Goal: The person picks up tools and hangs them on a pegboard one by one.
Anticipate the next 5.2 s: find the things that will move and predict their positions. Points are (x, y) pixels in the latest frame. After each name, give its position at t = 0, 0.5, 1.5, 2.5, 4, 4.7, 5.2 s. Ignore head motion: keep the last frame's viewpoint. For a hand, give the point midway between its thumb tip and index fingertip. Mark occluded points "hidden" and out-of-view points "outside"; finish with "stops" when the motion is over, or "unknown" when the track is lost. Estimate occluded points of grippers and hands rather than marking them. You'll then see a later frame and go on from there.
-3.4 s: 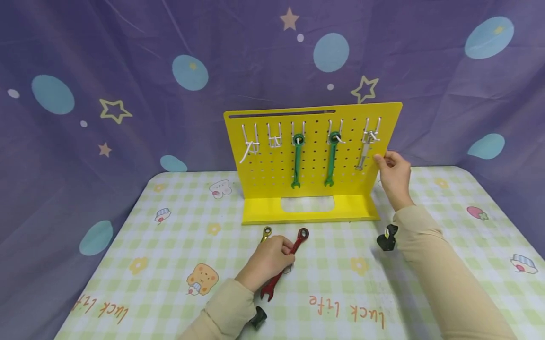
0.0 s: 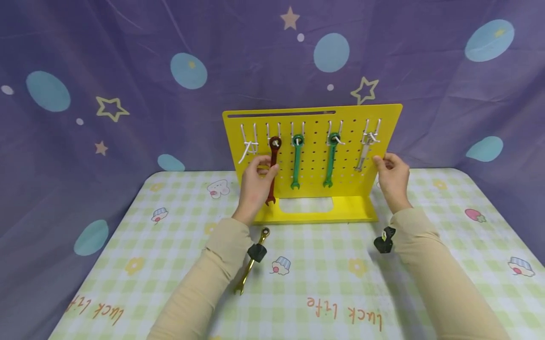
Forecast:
gold combination wrench: (252, 261) (252, 261) (252, 261) (252, 261) (251, 256) (243, 240) (236, 229)
left hand: (269, 161) (269, 160) (263, 189) (252, 242) (253, 250) (244, 234) (238, 222)

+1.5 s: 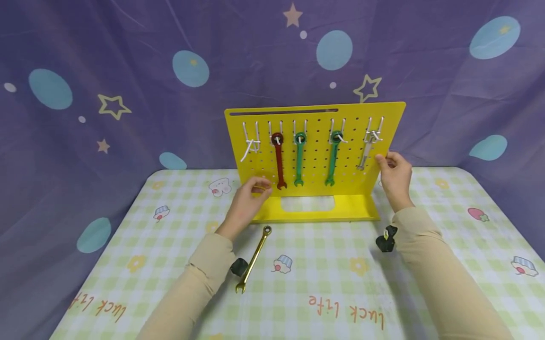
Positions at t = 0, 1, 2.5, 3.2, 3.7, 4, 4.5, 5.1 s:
gold combination wrench: (255, 259) (255, 259) (253, 254) (245, 239) (238, 228) (235, 218) (234, 203) (235, 192)
left hand: (265, 187) (254, 240) (255, 249) (246, 232) (240, 220) (236, 211) (233, 197) (234, 186)

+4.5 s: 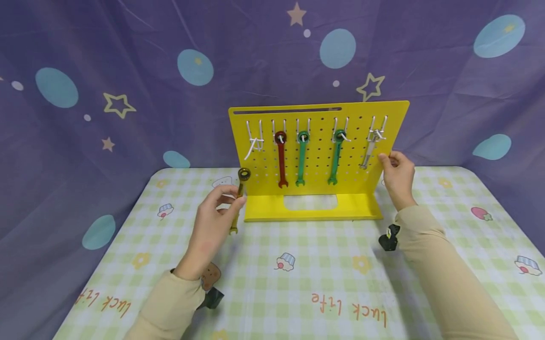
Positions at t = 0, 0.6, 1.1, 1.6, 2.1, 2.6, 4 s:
gold combination wrench: (238, 201) (239, 190) (243, 187) (244, 183) (246, 176) (249, 172) (255, 165)
left hand: (237, 195) (238, 184) (241, 179) (241, 176) (244, 170) (246, 166) (251, 163)

